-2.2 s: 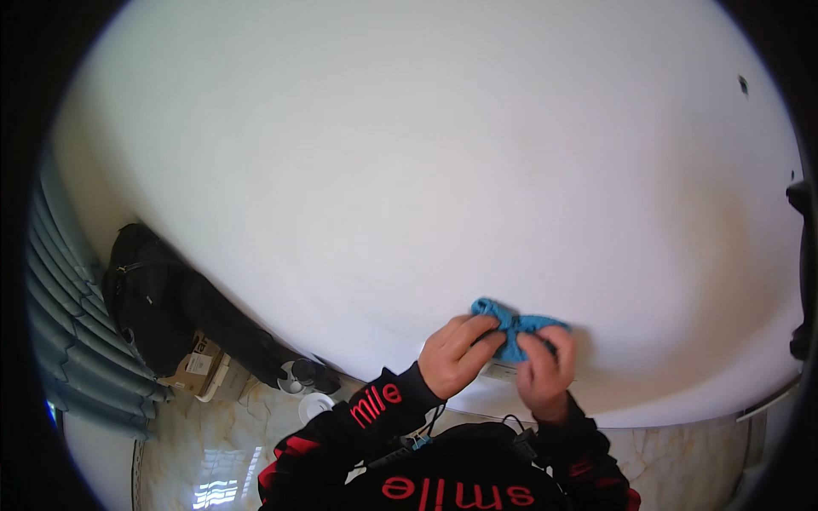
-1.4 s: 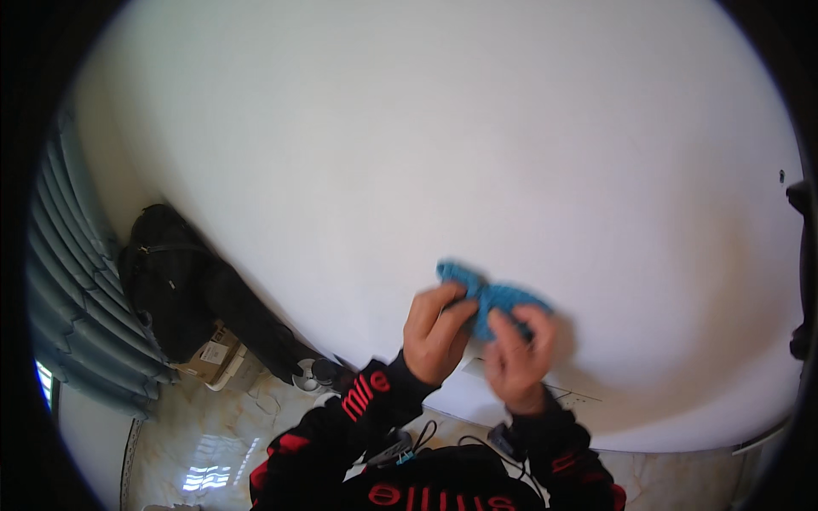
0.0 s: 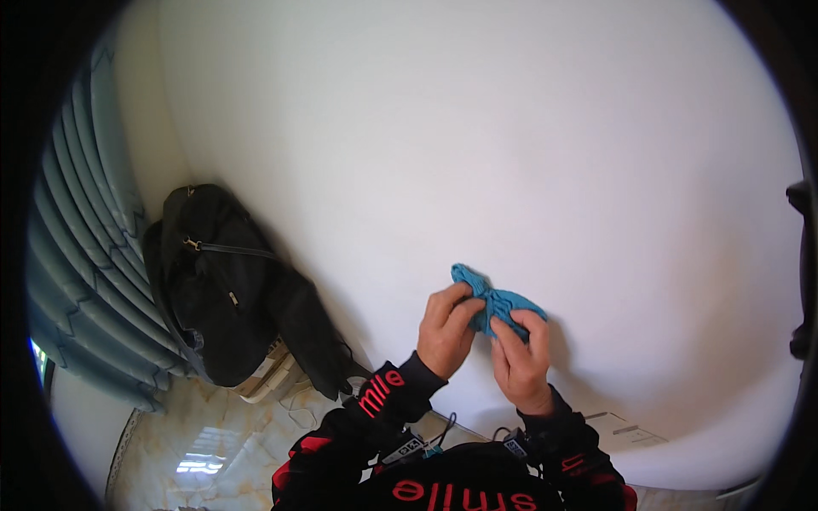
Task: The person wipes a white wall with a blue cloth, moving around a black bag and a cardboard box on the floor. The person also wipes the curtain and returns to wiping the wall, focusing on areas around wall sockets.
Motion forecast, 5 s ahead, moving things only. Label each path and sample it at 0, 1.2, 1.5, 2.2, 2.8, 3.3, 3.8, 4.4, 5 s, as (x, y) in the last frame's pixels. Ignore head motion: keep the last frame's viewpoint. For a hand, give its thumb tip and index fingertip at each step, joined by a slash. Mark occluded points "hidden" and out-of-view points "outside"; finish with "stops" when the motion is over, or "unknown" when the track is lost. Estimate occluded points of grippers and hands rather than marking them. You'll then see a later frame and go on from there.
blue cloth: (496, 303) (495, 236) (590, 308) (665, 390) (709, 359) (726, 350) (732, 369) (724, 420) (752, 382)
left hand: (471, 303)/(488, 282) (459, 279)/(468, 249) (549, 338)/(576, 315) (643, 394)/(669, 381) (675, 383)/(706, 367) (686, 375)/(712, 362) (699, 393)/(722, 381) (711, 424)/(729, 411) (723, 407)/(741, 395)
right hand: (501, 322)/(497, 303) (501, 296)/(499, 271) (591, 344)/(598, 330) (656, 404)/(674, 394) (693, 389)/(709, 379) (708, 385)/(722, 374) (716, 400)/(729, 392) (721, 426)/(732, 420) (739, 411)/(750, 405)

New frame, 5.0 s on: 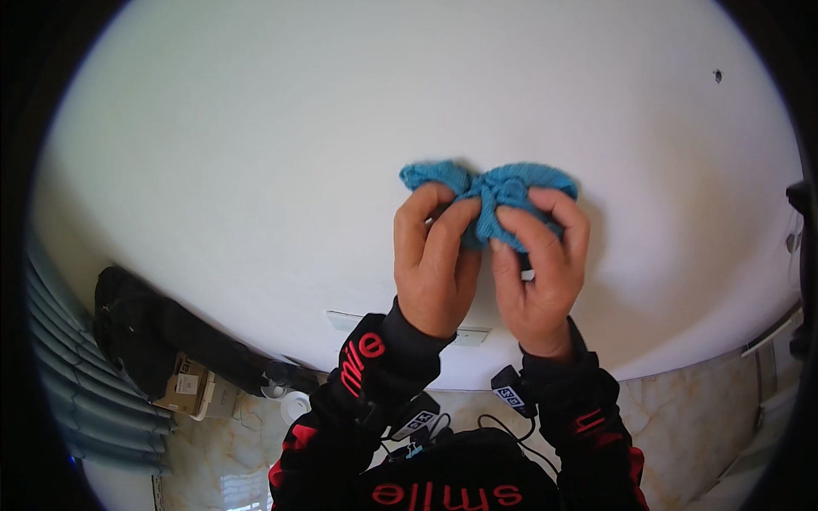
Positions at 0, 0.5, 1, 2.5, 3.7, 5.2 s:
blue cloth: (492, 198) (438, 227) (355, 258) (513, 316) (667, 245) (525, 357)
left hand: (453, 262)/(460, 229) (408, 286)/(409, 254) (348, 298)/(339, 273) (494, 331)/(508, 310) (631, 287)/(656, 264) (507, 368)/(508, 354)
right hand: (503, 258)/(505, 238) (448, 279)/(443, 261) (371, 298)/(355, 283) (520, 333)/(518, 319) (663, 285)/(673, 271) (541, 372)/(541, 350)

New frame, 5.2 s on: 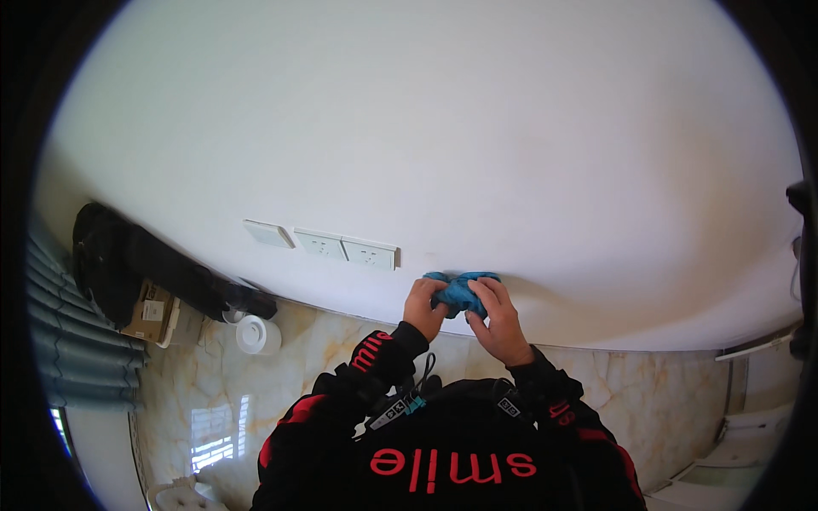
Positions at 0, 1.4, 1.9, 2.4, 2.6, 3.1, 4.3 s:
blue cloth: (459, 290) (420, 259) (495, 258) (542, 301) (542, 313) (587, 289) (674, 262)
left hand: (440, 301)/(443, 285) (406, 260)/(410, 255) (480, 266)/(483, 252) (523, 316)/(527, 288) (525, 334)/(531, 307) (527, 331)/(532, 305) (505, 346)/(507, 337)
right hand: (474, 310)/(473, 283) (543, 358)/(544, 349) (547, 346)/(546, 334) (547, 345)/(577, 291) (548, 346)/(572, 301) (577, 305)/(594, 288) (650, 275)/(677, 256)

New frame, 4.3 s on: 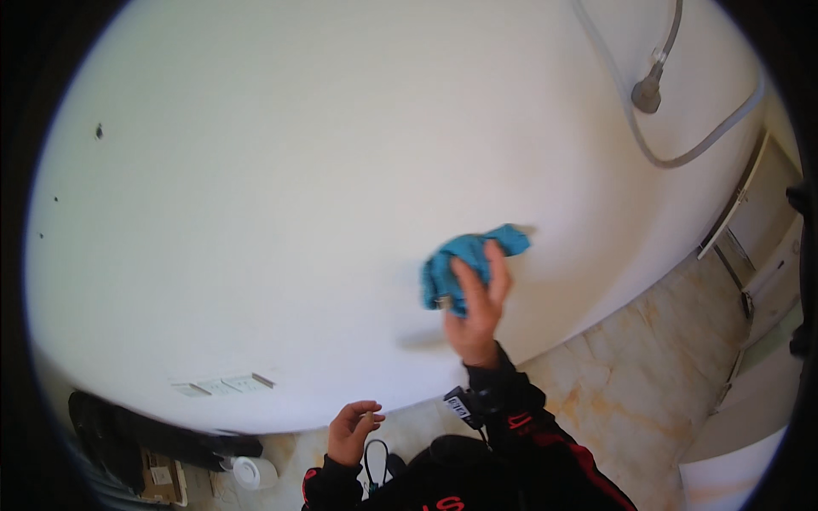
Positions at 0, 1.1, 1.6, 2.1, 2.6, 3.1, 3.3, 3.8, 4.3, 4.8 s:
blue cloth: (467, 264) (565, 132) (527, 237) (437, 242) (334, 67) hidden outside (239, 32) (188, 13) (114, 144)
left hand: (369, 416)/(373, 406) (381, 412)/(385, 403) (386, 420)/(389, 410) (382, 421)/(385, 412) (352, 416)/(353, 407) (326, 415)/(328, 406) (327, 413)/(330, 403) (335, 417)/(338, 408) (352, 412)/(354, 402) (347, 417)/(348, 410)
right hand: (448, 293)/(459, 259) (536, 153)/(564, 121) (505, 269)/(523, 234) (446, 268)/(442, 225) (370, 106)/(299, 55) unknown

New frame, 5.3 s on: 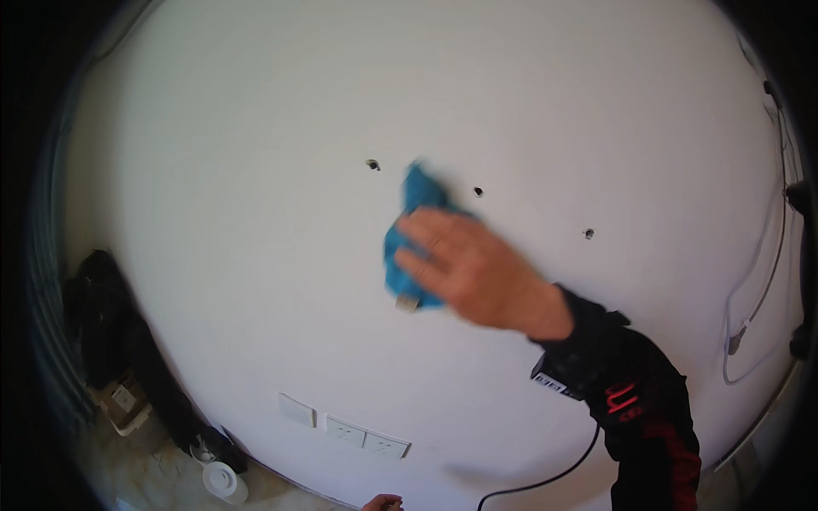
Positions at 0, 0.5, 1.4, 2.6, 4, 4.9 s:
blue cloth: (419, 236) (323, 287) (671, 282) (685, 323) (361, 138) (350, 301)
left hand: (398, 505)/(398, 500) (391, 503)/(391, 498) (472, 424)/(480, 402) (673, 357)/(695, 340) (364, 187)/(378, 138) (334, 335)/(349, 319)
right hand: (437, 260)/(410, 245) (343, 312)/(334, 304) (655, 307)/(674, 270) (639, 432)/(662, 400) (453, 475)/(452, 456) (255, 401)/(255, 386)

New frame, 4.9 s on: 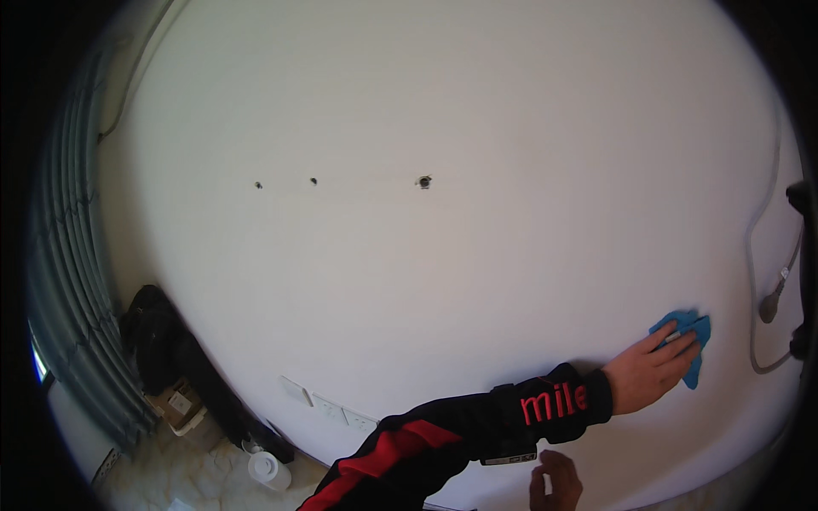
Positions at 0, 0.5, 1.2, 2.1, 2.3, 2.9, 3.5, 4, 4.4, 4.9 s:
blue cloth: (684, 340) (482, 269) (229, 260) (578, 332) (641, 369) (517, 389) (247, 329) (306, 380) (420, 422) (491, 457)
left hand: (667, 376)/(687, 357) (490, 319)/(501, 286) (241, 278)/(230, 258) (575, 375)/(594, 345) (632, 404)/(648, 385) (512, 416)/(530, 397) (259, 337)/(245, 329) (322, 391)/(300, 376) (425, 441)/(416, 416) (491, 466)/(482, 456)
right hand: (539, 471)/(543, 457) (470, 357)/(491, 317) (253, 343)/(240, 309) (573, 379)/(594, 358) (645, 396)/(652, 385) (539, 425)/(542, 414) (412, 432)/(408, 421) (446, 462)/(444, 452) (519, 497)/(517, 491) outside

